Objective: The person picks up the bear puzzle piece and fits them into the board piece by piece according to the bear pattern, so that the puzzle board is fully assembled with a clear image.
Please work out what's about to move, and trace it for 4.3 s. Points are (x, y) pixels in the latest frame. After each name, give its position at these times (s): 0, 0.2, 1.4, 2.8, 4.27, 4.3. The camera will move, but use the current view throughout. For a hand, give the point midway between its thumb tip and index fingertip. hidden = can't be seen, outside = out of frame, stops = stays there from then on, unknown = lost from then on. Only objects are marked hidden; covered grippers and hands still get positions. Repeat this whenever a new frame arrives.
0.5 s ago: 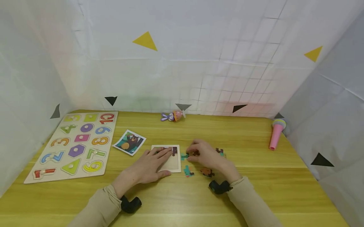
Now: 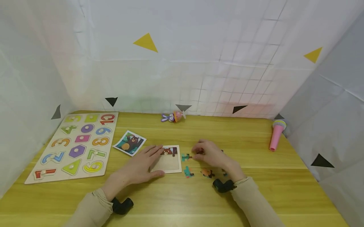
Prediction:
teal and brown edge puzzle piece: (187, 158) (187, 158) (186, 157) (164, 159) (158, 158) (158, 158)
left hand: (168, 161) (163, 162) (160, 162) stops
right hand: (195, 156) (192, 157) (191, 159) (169, 159) (164, 158) (164, 159)

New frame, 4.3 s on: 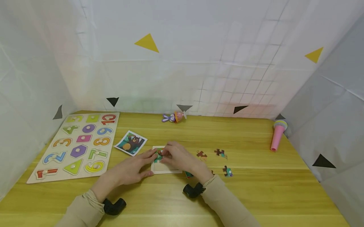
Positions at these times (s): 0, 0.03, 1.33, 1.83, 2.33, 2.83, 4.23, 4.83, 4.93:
right hand: (165, 158) (165, 159) (171, 159) (189, 153) (203, 149) (208, 153) (208, 156) stops

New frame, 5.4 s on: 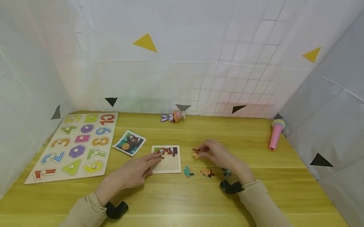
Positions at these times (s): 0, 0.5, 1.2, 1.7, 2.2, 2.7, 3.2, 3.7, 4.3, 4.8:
brown and orange center puzzle piece: (196, 153) (186, 153) (171, 157) (166, 157) stops
right hand: (202, 153) (191, 154) (177, 156) (172, 158) (171, 159) (172, 158) (172, 159) (172, 159) (173, 159) (179, 157)

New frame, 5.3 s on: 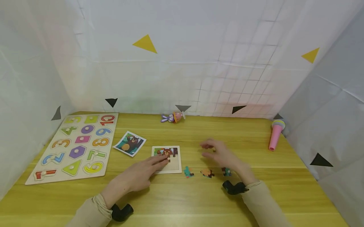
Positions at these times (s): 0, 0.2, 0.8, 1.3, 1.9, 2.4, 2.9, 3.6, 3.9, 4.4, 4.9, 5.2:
dark brown and teal edge puzzle piece: (219, 152) (219, 152) (219, 152) (219, 153) (219, 152) (214, 149) (199, 151) (180, 154) (175, 156) stops
right hand: (204, 151) (212, 150) (225, 153) (225, 153) (225, 153) (219, 150) (204, 151) (184, 155) (180, 157) stops

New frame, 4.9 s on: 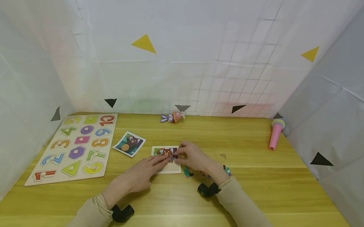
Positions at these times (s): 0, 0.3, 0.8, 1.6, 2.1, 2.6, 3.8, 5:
right hand: (178, 159) (178, 160) (179, 159) (179, 160) (179, 162) (180, 163) (178, 160) (187, 160)

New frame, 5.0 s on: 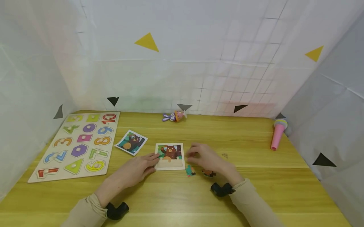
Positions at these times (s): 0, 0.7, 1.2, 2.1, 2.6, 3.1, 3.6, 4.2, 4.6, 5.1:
teal corner puzzle piece: (190, 171) (190, 171) (190, 171) (190, 171) (188, 168) (168, 163) (161, 162) stops
right hand: (189, 159) (197, 169) (196, 173) (196, 174) (194, 170) (174, 165) (168, 164) stops

